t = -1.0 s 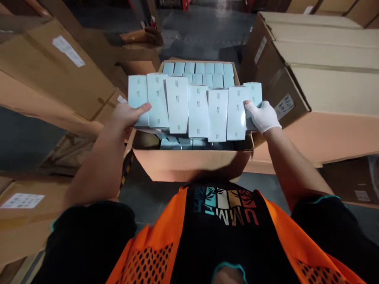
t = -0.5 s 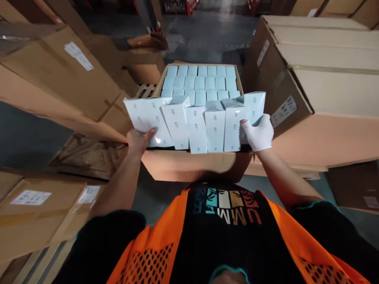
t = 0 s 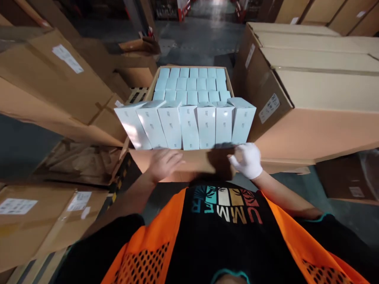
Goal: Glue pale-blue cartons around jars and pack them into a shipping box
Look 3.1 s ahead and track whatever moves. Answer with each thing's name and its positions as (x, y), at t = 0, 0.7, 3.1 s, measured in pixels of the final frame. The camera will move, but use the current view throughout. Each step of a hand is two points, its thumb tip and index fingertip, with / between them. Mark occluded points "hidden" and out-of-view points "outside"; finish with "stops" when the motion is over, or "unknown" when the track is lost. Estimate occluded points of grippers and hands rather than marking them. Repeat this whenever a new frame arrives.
pale-blue carton: (132, 126) (132, 126) (146, 121)
right hand: (226, 154)/(231, 143) (208, 157)/(210, 148) unknown

